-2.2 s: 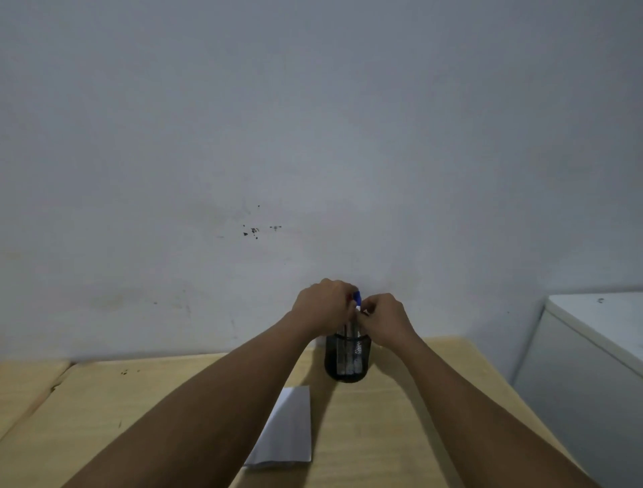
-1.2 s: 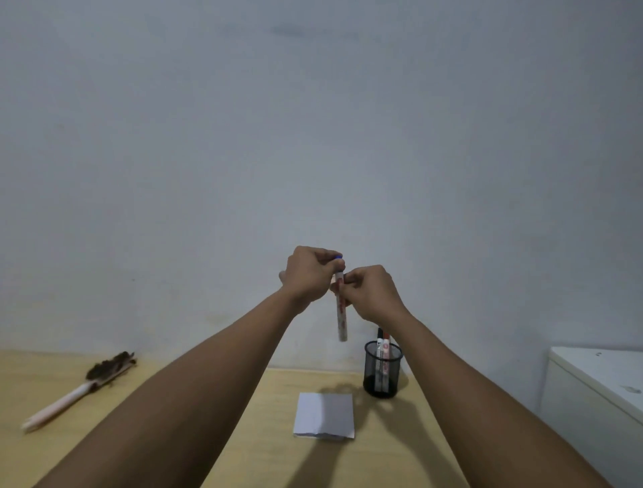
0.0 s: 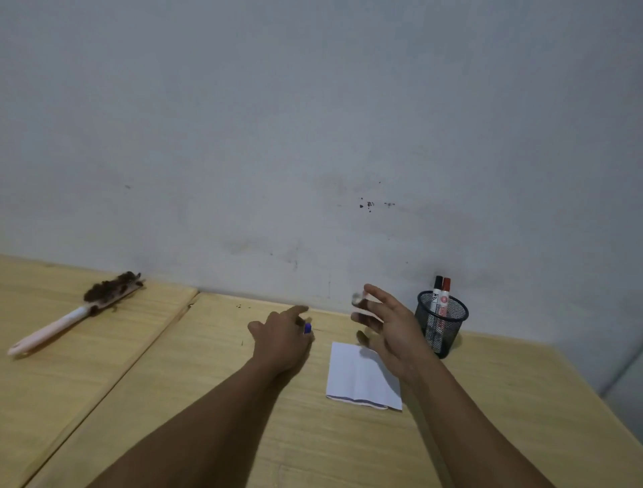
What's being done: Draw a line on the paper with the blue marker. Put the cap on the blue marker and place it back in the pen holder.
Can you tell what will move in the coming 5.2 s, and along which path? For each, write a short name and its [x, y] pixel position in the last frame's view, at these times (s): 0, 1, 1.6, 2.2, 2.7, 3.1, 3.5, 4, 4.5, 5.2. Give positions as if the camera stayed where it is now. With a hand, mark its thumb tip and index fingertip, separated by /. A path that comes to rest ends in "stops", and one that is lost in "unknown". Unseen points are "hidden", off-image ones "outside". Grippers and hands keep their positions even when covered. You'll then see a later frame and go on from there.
blue marker: [358, 300] [362, 318] [365, 316] [433, 288] [556, 278] [625, 292] [611, 303] [553, 284] [522, 285] [472, 293]
blue marker cap: [307, 327] [307, 328] [307, 328] [350, 304] [458, 284] [503, 281] [497, 286] [484, 299] [472, 288] [473, 266]
left hand: [310, 328]/[307, 308] [337, 373]/[334, 354] [338, 374]/[332, 355] [351, 306]/[350, 301] [461, 291]/[460, 279] [508, 290]/[506, 285] [505, 294]/[503, 292] [484, 306]/[492, 296] [479, 290]/[478, 285] [451, 282]/[454, 279]
right hand: [362, 301]/[359, 289] [339, 327]/[341, 331] [342, 325]/[343, 330] [400, 285]/[395, 295] [494, 270]/[485, 281] [547, 279]/[541, 284] [537, 291]/[541, 292] [512, 275]/[502, 293] [494, 275]/[478, 300] [466, 284]/[495, 246]

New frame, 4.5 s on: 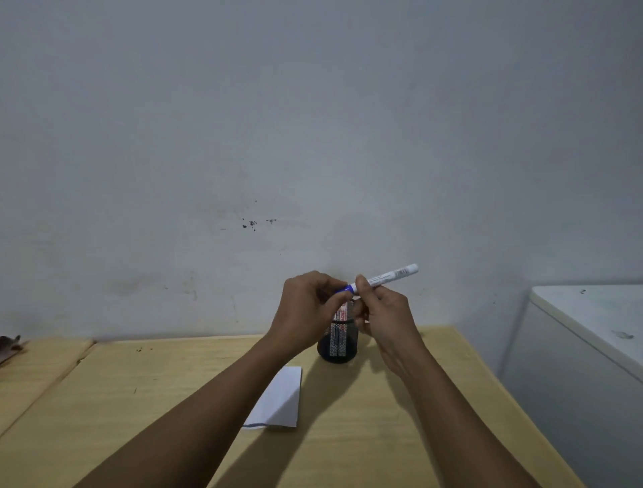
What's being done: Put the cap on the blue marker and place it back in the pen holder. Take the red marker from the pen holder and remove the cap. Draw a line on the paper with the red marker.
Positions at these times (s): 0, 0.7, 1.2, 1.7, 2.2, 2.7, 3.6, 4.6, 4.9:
blue marker: [381, 280] [357, 293] [343, 317] stops
red marker: [343, 330] [343, 330] [341, 320] [315, 241] [289, 253] [297, 284] [290, 315] [276, 344] [274, 343]
blue marker cap: [348, 290] [361, 266] [344, 287] stops
red marker cap: [344, 287] [344, 287] [315, 263] [271, 226] [241, 246] [255, 270] hidden [213, 363] [213, 363]
left hand: [347, 291]/[346, 286] [343, 286]/[348, 281] [342, 282]/[344, 281] [259, 217]/[267, 215] [234, 237]/[242, 242] [253, 262]/[255, 272] [217, 343]/[214, 344] [229, 402]/[236, 381] [229, 403]/[235, 393]
right hand: [358, 275]/[349, 300] [353, 285]/[371, 245] [359, 287]/[352, 266] [324, 251]/[320, 245] [252, 249]/[260, 239] [262, 283]/[260, 272] [263, 323]/[268, 310] [249, 348]/[247, 361] [247, 349]/[247, 360]

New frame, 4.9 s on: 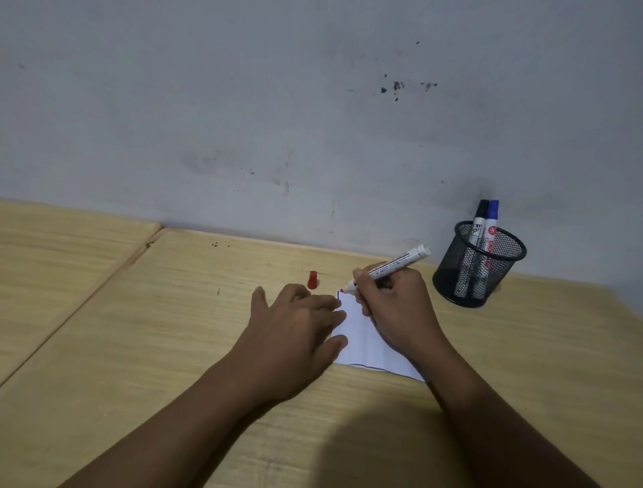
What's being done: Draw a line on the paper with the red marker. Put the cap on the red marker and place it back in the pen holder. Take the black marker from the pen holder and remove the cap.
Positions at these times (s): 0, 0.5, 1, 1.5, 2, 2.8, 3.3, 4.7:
red marker: [387, 268] [386, 268] [435, 240] [507, 228] outside [635, 165] [542, 220] [486, 243]
black marker: [472, 249] [472, 249] [472, 249] [472, 249] [472, 249] [472, 249] [478, 249] [629, 107]
red marker cap: [312, 280] [312, 280] [312, 280] [369, 246] [620, 170] [618, 132] [556, 182] hidden
black marker cap: [482, 208] [482, 208] [482, 208] [482, 208] [482, 208] [482, 208] [484, 209] [466, 85]
left hand: [345, 333]/[343, 319] [346, 334]/[344, 315] [353, 328]/[334, 299] [370, 249]/[368, 248] [638, 178]/[637, 162] outside [501, 212]/[485, 193] [533, 70]/[518, 101]
right hand: [358, 269]/[354, 282] [356, 272]/[353, 285] [400, 234]/[391, 246] [463, 219]/[453, 237] outside [620, 155]/[623, 150] [539, 206]/[573, 162] [636, 72]/[618, 76]

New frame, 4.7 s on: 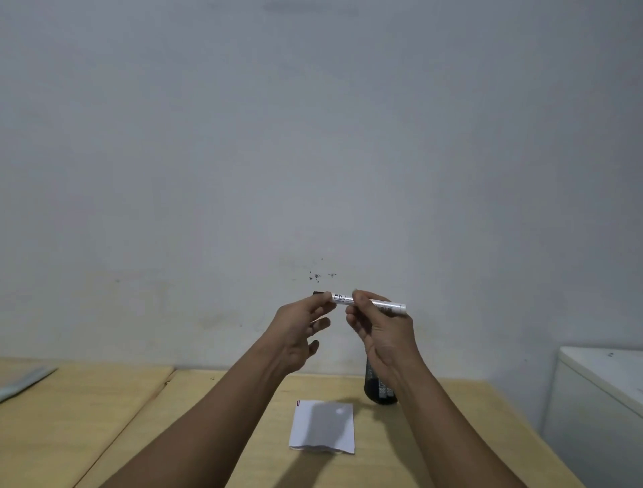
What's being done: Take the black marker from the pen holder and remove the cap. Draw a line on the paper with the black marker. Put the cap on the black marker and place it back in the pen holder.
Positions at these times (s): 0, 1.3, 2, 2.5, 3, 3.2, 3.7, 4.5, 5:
black marker: [364, 302] [341, 365] [330, 379] [327, 379] [328, 378] [327, 379] [352, 354] [395, 309] [420, 288]
black marker cap: [320, 295] [279, 395] [278, 396] [278, 396] [278, 396] [278, 396] [279, 389] [344, 321] [373, 306]
left hand: [331, 294]/[333, 301] [285, 396]/[276, 375] [300, 431]/[300, 415] [300, 433]/[298, 421] [300, 434]/[299, 416] [301, 433]/[300, 412] [301, 417]/[284, 397] [338, 321]/[342, 318] [376, 316]/[377, 302]
right hand: [354, 296]/[353, 295] [326, 362]/[325, 364] [308, 383]/[308, 394] [306, 383]/[308, 393] [306, 385]/[307, 394] [305, 387]/[307, 395] [331, 352]/[328, 360] [366, 305]/[358, 319] [392, 284]/[383, 306]

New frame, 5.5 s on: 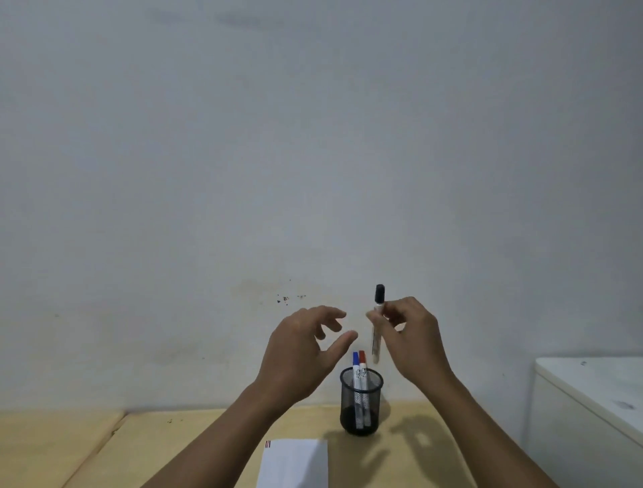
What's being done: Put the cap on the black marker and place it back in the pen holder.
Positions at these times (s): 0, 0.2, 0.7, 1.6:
black marker: [378, 326] [380, 344] [370, 370] [370, 385]
black marker cap: [380, 294] [387, 311] [371, 342] [369, 354]
left hand: [358, 332]/[348, 310] [355, 371]/[347, 345] [365, 391]/[354, 364] [367, 393]/[354, 374]
right hand: [371, 311]/[373, 312] [380, 326]/[388, 299] [366, 353]/[369, 332] [368, 357]/[368, 342]

